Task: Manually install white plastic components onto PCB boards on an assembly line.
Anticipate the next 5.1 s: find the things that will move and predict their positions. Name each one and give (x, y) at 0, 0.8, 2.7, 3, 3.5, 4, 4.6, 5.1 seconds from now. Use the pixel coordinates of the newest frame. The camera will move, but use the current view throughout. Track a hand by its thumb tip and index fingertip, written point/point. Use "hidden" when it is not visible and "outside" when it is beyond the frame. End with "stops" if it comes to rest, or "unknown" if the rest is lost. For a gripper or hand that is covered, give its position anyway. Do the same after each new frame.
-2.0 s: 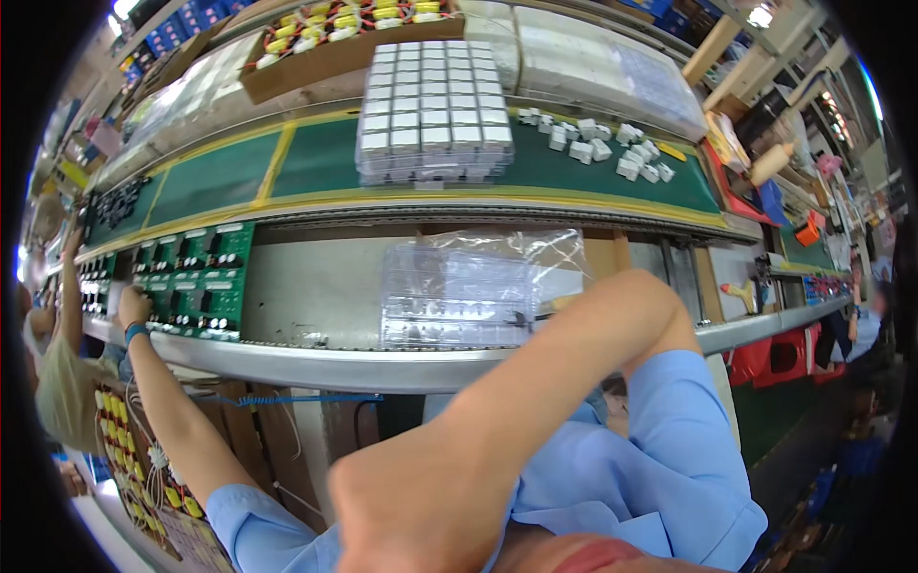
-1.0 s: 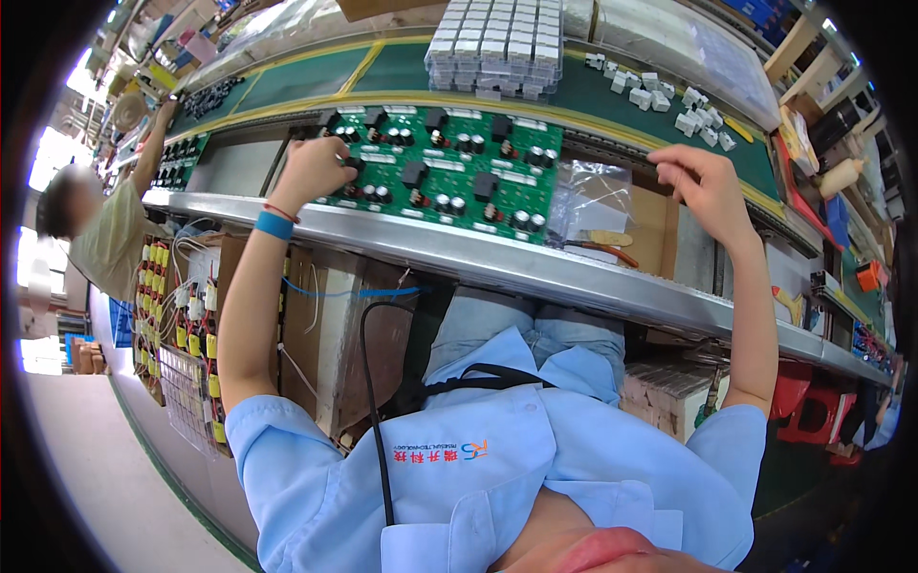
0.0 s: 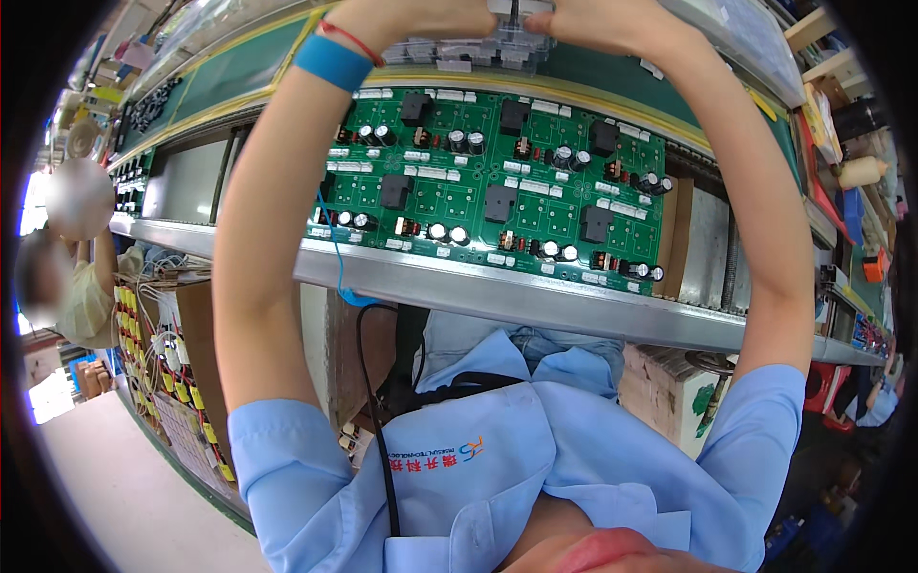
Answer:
white plastic relay: hidden (674, 105) (625, 231) stops
white plastic relay: hidden hidden (510, 128) (483, 163) (514, 159) (511, 177) (517, 180) (530, 211)
white plastic relay: hidden (699, 117) (649, 251) (652, 248) (660, 252) (654, 245) (658, 243) (705, 219)
left hand: (487, 4)/outside outside (545, 142)/(538, 133) (533, 141)/(527, 144) (531, 187)/(517, 122) (512, 216)/(526, 148) (507, 201)/(527, 150) (520, 214)/(559, 187)
right hand: (546, 12)/outside (700, 116)/(671, 93) (639, 252)/(611, 190) (643, 246)/(607, 187) (647, 251)/(616, 196) (646, 248)/(628, 211) (647, 247)/(626, 205) (706, 240)/(682, 193)

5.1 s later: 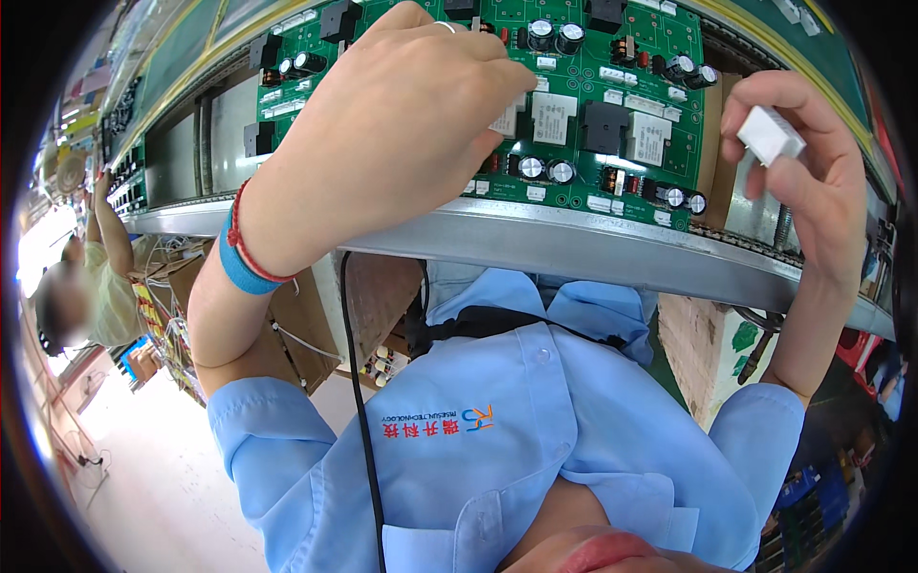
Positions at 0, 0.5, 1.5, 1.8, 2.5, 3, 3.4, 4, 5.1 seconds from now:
white plastic relay: (770, 136) (764, 119) (690, 147) stops
left hand: (486, 121)/(537, 78) (481, 127)/(533, 87) (481, 120)/(531, 90) (481, 117)/(542, 69) (218, 29)/outside (129, 104)/(139, 72) unknown
right hand: (776, 173)/(733, 90) (790, 141)/(745, 77) (711, 169)/(692, 122) (710, 170)/(693, 122) (709, 174)/(697, 124) (708, 168)/(696, 125) outside unknown

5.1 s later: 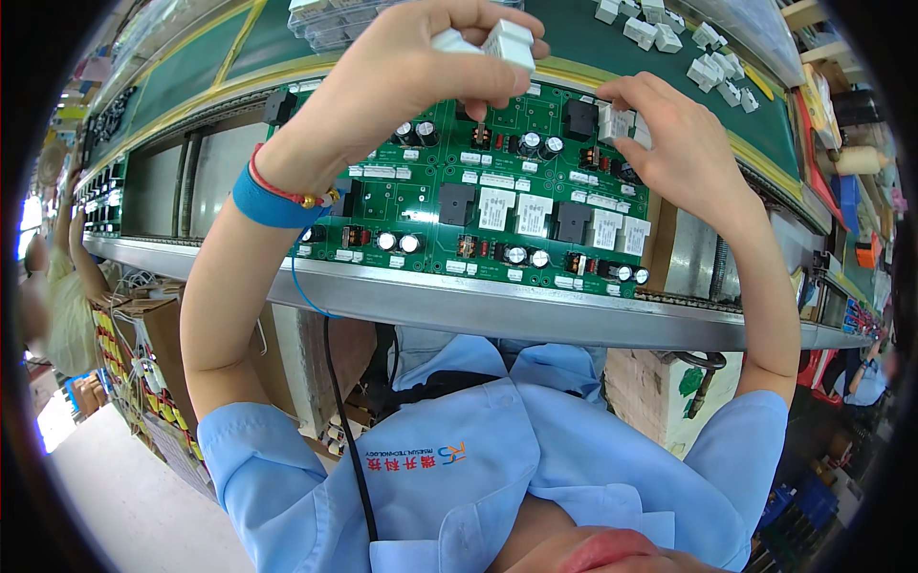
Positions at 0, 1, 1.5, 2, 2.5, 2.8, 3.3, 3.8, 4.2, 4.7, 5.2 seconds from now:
green circuit board panel: (452, 182) (452, 182) (452, 182) (452, 182) (452, 182) (452, 182) (452, 182) (452, 182) (452, 182) (468, 176) (609, 191)
white plastic relay: (509, 47) (536, 108) (542, 109) (549, 111) stops
white plastic relay: (643, 133) (707, 120) (659, 128) (643, 139) (637, 137) (645, 139) stops
white plastic relay: (455, 46) (513, 80) (532, 93) (542, 70) (502, 53) (501, 81) (526, 102) stops
left hand: (530, 66)/(534, 35) (527, 111)/(548, 86) (534, 114)/(555, 88) (558, 112)/(559, 83) (506, 71)/(503, 48) (497, 105)/(506, 57) (493, 111)/(518, 80) (470, 88)/(490, 58) (227, 123)/(227, 154) (284, 137)/(263, 192) (451, 163)/(372, 175)
right hand: (628, 137)/(610, 95) (696, 135)/(673, 90) (663, 144)/(647, 109) (654, 148)/(639, 106) (653, 149)/(631, 110) (671, 135)/(652, 90) (694, 144)/(679, 101) (689, 140)/(674, 100) outside outside outside

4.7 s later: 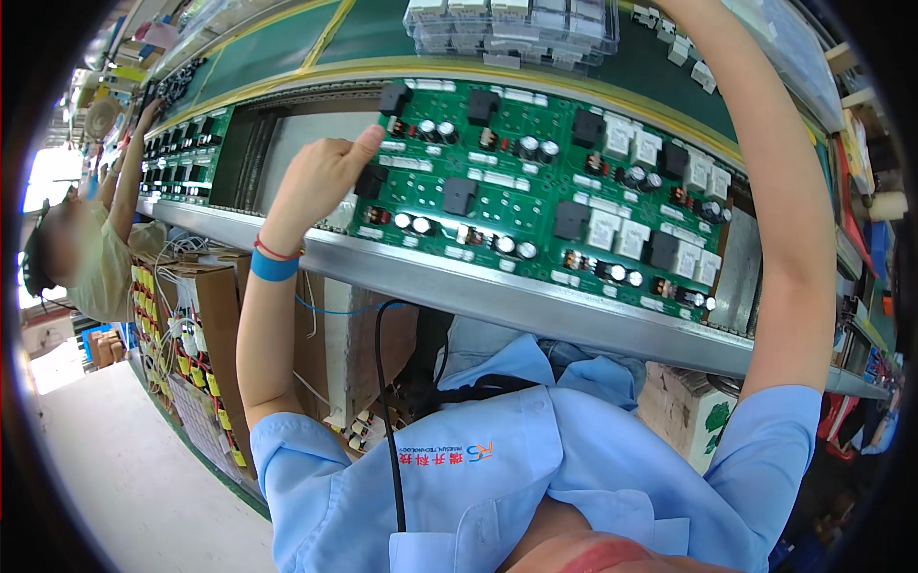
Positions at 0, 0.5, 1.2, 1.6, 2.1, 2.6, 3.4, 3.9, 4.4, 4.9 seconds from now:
green circuit board panel: (552, 193) (673, 222) stops
white plastic relay: hidden outside (663, 157) stops
white plastic relay: hidden hidden hidden hidden (615, 114) (596, 131) (616, 134) (605, 134) stops
white plastic relay: hidden hidden (681, 173) (677, 167) (738, 163) (762, 174) (710, 169) (687, 167) stops
white plastic relay: hidden hidden hidden hidden (585, 109) (573, 127) (594, 103) (576, 98) (540, 92) (576, 105)
left hand: (382, 129)/(347, 178) (544, 178)/(467, 178) outside outside (610, 144)/(636, 101) (583, 134)/(608, 113) (595, 139)/(627, 121) (580, 131)/(611, 109) (554, 73)/(557, 88) (589, 126)/(576, 86)
right hand: outside outside (671, 165)/(662, 120) (666, 163)/(655, 123) (714, 186)/(718, 150) (751, 188)/(737, 154) (713, 186)/(702, 150) (693, 179)/(686, 138) (693, 180)/(686, 144) (694, 177)/(686, 151)

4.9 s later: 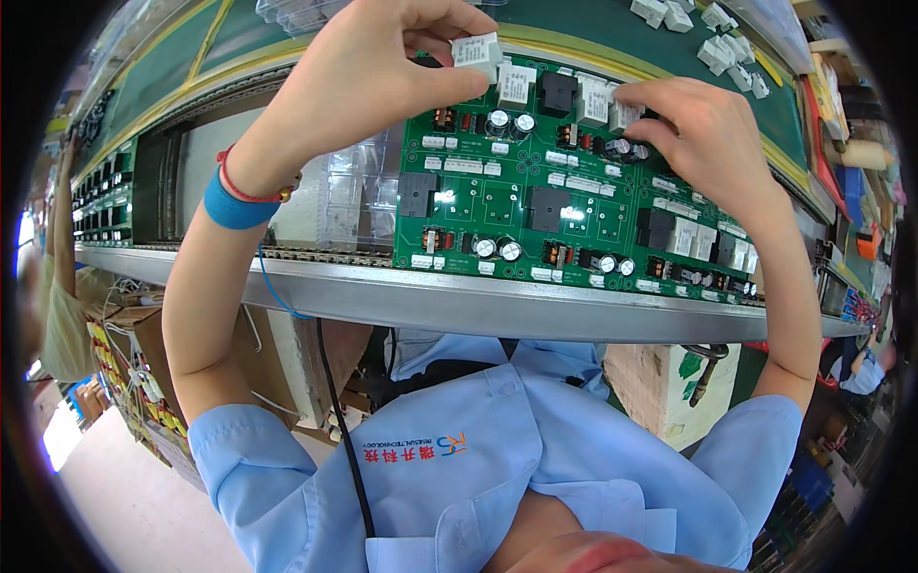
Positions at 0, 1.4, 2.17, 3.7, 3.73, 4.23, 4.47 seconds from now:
white plastic relay: (475, 56) (485, 78) stops
white plastic relay: hidden hidden hidden (696, 198) (700, 198) (662, 219) (639, 225)
right hand: (641, 124)/(629, 94) outside (774, 43)/(749, 6) (668, 233)/(658, 159) (674, 233)/(664, 156) (668, 247)/(645, 201) (651, 243)/(640, 208)

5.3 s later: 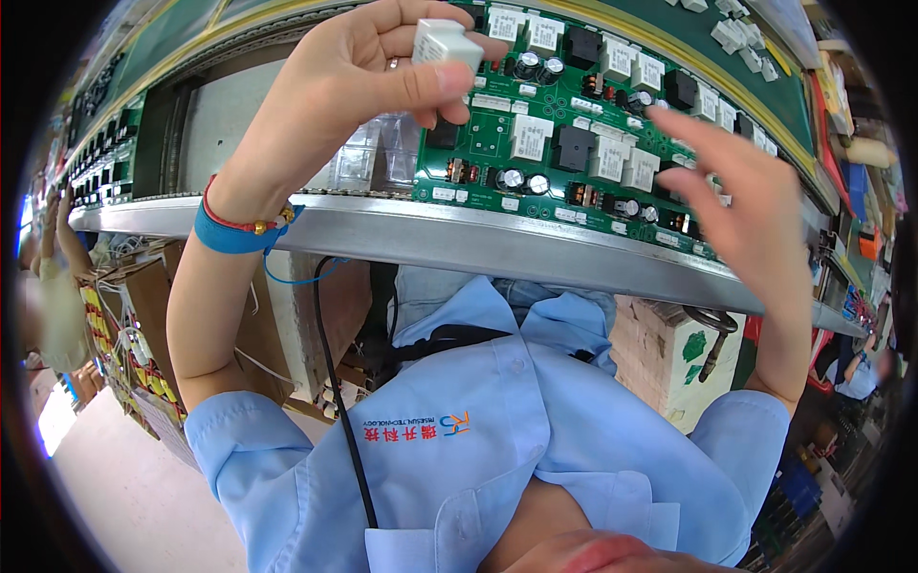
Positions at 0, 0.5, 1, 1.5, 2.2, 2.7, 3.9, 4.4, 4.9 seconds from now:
green circuit board panel: (631, 139) (631, 139) (631, 139) (631, 139) (631, 139) (631, 139) (642, 128) (675, 157) (706, 176)
green circuit board panel: (103, 160) (103, 160) (103, 160) (103, 160) (103, 160) (103, 160) (103, 160) (228, 100) (195, 107)
white plastic relay: (448, 52) (486, 124) (488, 131) (496, 132) hidden hidden hidden hidden (620, 155)
left hand: (468, 73)/(485, 14) (472, 141)/(517, 100) (467, 144)/(514, 110) (474, 142)/(518, 110) (488, 125)/(539, 102) (483, 122)/(530, 103) (504, 123)/(528, 79) (154, 130)/(157, 128) (151, 136)/(147, 137)

